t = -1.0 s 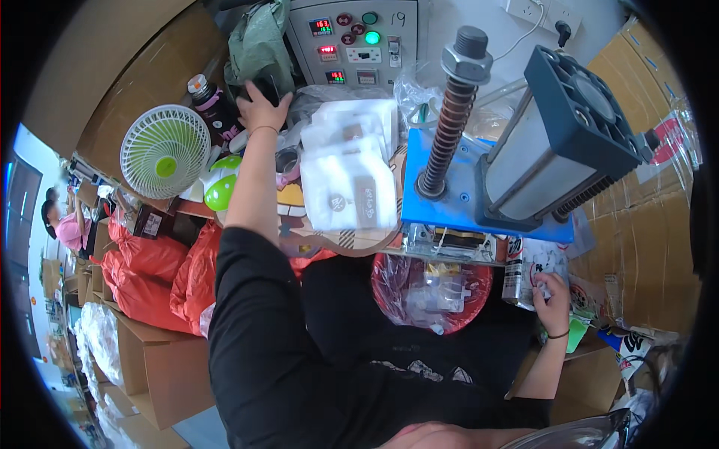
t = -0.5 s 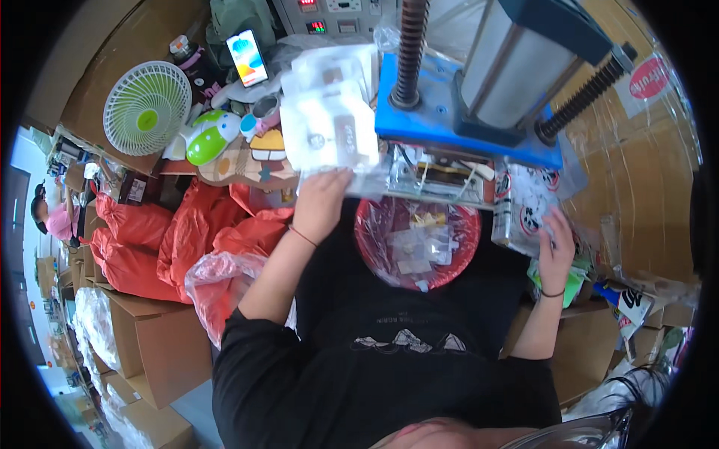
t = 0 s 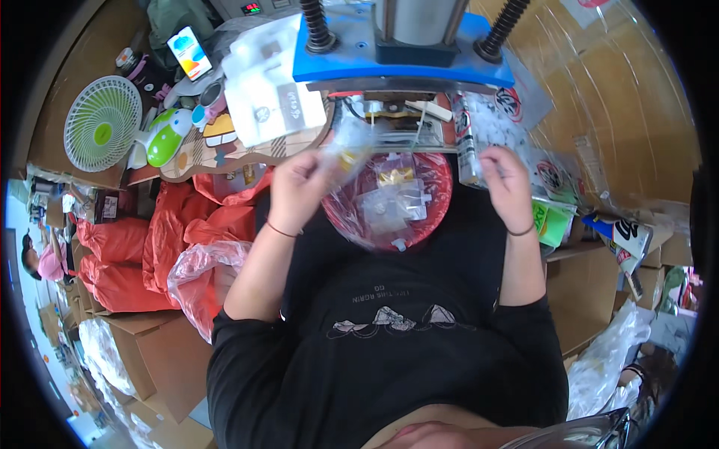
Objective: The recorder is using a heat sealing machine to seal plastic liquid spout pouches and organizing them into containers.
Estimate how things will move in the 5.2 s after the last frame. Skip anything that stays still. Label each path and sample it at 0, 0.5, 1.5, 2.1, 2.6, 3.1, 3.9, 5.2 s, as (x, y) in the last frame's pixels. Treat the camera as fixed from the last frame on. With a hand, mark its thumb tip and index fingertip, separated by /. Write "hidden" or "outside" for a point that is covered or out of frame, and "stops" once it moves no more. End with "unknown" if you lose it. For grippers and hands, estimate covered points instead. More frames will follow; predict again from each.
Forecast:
clear pouch with gold label: (349, 152) (426, 210) (382, 179) (382, 179) (382, 179) hidden hidden hidden
clear pouch with gold label: hidden hidden (296, 147) (347, 183) (425, 226) (400, 167) (391, 163) hidden
clear pouch with gold label: hidden hidden hidden hidden hidden hidden (271, 115) (391, 161)
white plastic spout: hidden hidden (424, 186) (434, 191) hidden hidden (394, 108) hidden
left hand: (333, 165)/(335, 164) (420, 218)/(427, 213) (331, 182)/(322, 151) (326, 191)/(328, 178) (413, 226)/(422, 224) (389, 165)/(394, 154) (278, 161)/(281, 148) (396, 162)/(404, 155)
right hand: (487, 159)/(487, 155) (448, 158)/(447, 152) (424, 179)/(426, 173) (435, 179)/(439, 175) (433, 170)/(434, 159) (486, 163)/(485, 143) (489, 148)/(489, 134) (488, 157)/(487, 142)

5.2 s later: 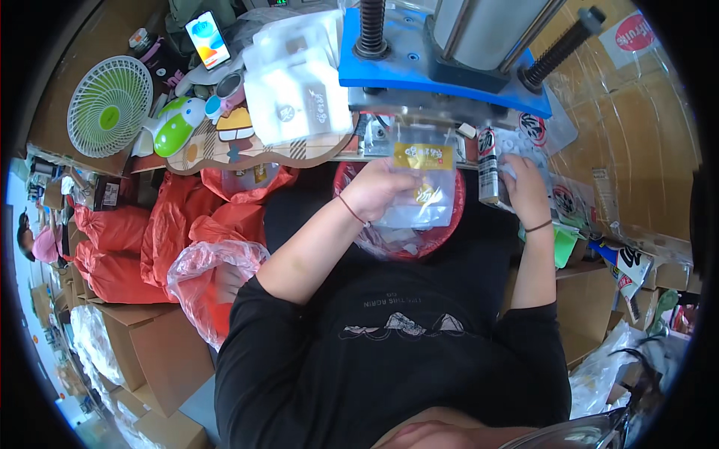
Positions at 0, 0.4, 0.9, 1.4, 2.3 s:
clear pouch with gold label: (424, 175) (404, 184) (404, 184) (404, 184) hidden
clear pouch with gold label: hidden (321, 133) (426, 196) (448, 224) (420, 175)
left hand: (422, 174)/(428, 167) (334, 157)/(328, 139) (398, 205)/(400, 204) (430, 221)/(436, 223) (341, 140)/(327, 122)
right hand: (507, 176)/(507, 161) (508, 173)/(513, 160) (450, 172)/(455, 164) (467, 176)/(474, 176) (480, 215)/(479, 202)

